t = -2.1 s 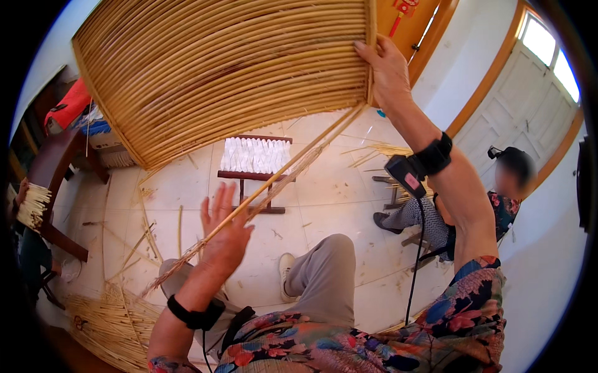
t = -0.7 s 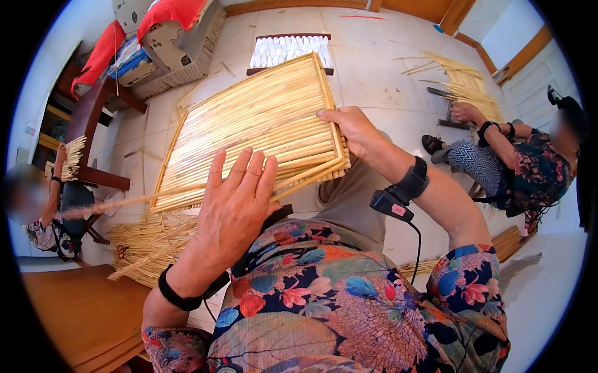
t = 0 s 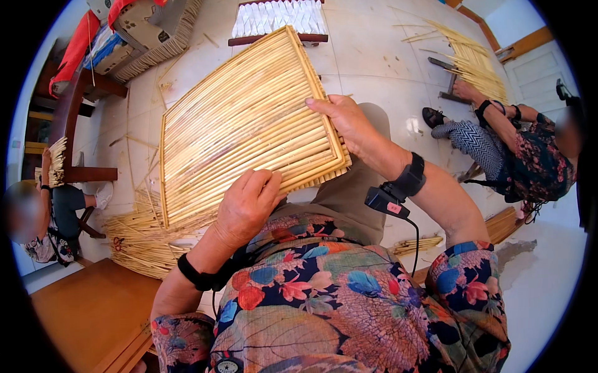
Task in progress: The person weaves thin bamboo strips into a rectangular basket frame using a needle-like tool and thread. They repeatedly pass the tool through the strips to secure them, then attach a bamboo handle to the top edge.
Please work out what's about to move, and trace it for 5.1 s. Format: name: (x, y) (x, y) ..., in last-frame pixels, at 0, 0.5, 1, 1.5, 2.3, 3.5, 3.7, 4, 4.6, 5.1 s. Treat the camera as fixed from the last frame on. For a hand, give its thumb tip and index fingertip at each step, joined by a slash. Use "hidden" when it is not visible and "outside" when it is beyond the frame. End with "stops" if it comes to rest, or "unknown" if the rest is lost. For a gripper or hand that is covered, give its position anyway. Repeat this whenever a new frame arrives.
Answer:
rectangular woven bamboo panel: (248, 126) (246, 129) (252, 128) (248, 128) (238, 144) (260, 129) (262, 125) (257, 124) (251, 127) (240, 122)
left hand: (279, 198)/(281, 173) (287, 197)/(290, 176) (285, 196)/(288, 176) (292, 191)/(295, 174) (300, 211)/(306, 183) (298, 186)/(307, 168) (298, 182)/(307, 165) (299, 184)/(309, 165) (304, 187)/(312, 169) (271, 187)/(274, 166)
right hand: (309, 99)/(303, 108) (317, 108)/(313, 113) (363, 163)/(357, 134) (349, 172)/(339, 160) (352, 176)/(342, 165) (360, 159)/(352, 140) (352, 152)/(343, 139) (337, 136)/(334, 141) (334, 137)/(332, 144) (296, 126)/(298, 145)

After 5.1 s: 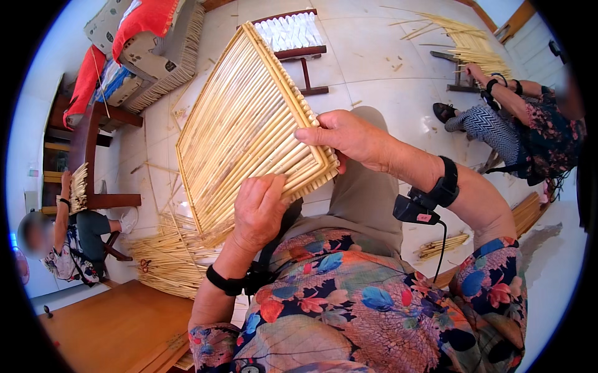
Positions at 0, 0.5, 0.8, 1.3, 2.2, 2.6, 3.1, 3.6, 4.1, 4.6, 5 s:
rectangular woven bamboo panel: (245, 135) (242, 136) (238, 133) (186, 113) (192, 118) (134, 78) (179, 9) (260, 54) (252, 58) (252, 70) (257, 71)
needle with white thread: hidden hidden hidden hidden (339, 62) outside hidden outside (166, 13) (171, 22) (186, 23)
left hand: (283, 197)/(283, 174) (287, 197)/(268, 168) (264, 182)/(251, 159) (183, 167)/(148, 146) (174, 173)/(148, 160) (113, 153)/(87, 135) (135, 85)/(106, 61) (186, 91)/(175, 56) (187, 98)/(176, 63) (192, 104)/(180, 74) (202, 105)/(190, 76)
right hand: (297, 131)/(305, 151) (289, 128)/(295, 151) (277, 117)/(280, 145) (216, 145)/(210, 106) (355, 59)/(354, 60) outside unknown

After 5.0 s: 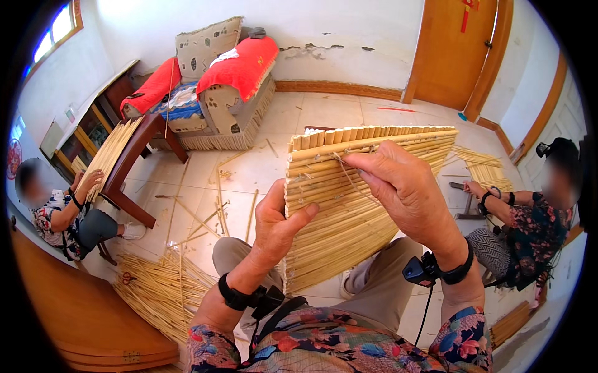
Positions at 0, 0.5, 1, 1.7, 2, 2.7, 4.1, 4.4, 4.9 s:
rectangular woven bamboo panel: (353, 200) (353, 201) (366, 243) (370, 245) (379, 232) (378, 238) stops
needle with white thread: (340, 159) (364, 192) (392, 276) (375, 264) (373, 262) (369, 269) (371, 273) (373, 273) (377, 278)
left hand: (313, 206)/(307, 180) (331, 227)/(320, 201) (350, 275)/(354, 253) (341, 280)/(346, 246) (366, 276)/(364, 240) (358, 278)/(356, 244) (352, 277)/(352, 249) (357, 280)/(354, 253) (361, 282)/(357, 257)
right hand: (365, 179)/(352, 161) (384, 206)/(373, 192) (392, 283)/(389, 271) (378, 274)/(377, 262) (377, 273)/(375, 261) (375, 277)/(372, 267) (378, 281)/(379, 272) stops

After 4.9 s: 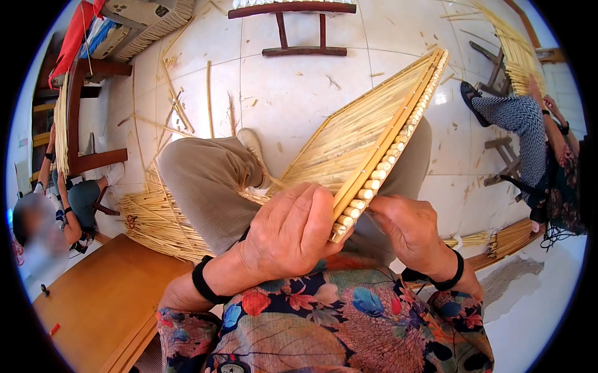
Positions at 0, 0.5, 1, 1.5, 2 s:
rectangular woven bamboo panel: (366, 145) (369, 136) stops
needle with white thread: (367, 211) (363, 195) (356, 191) (360, 194) (365, 193)
left hand: (338, 220)/(324, 184) (331, 208)/(323, 174) (327, 204)/(320, 165) (330, 208)/(322, 169) (336, 211)/(327, 172)
right hand: (371, 216)/(369, 204) (364, 202)/(366, 188) (364, 197)/(363, 185) (368, 199)/(367, 185) (370, 203)/(367, 187)

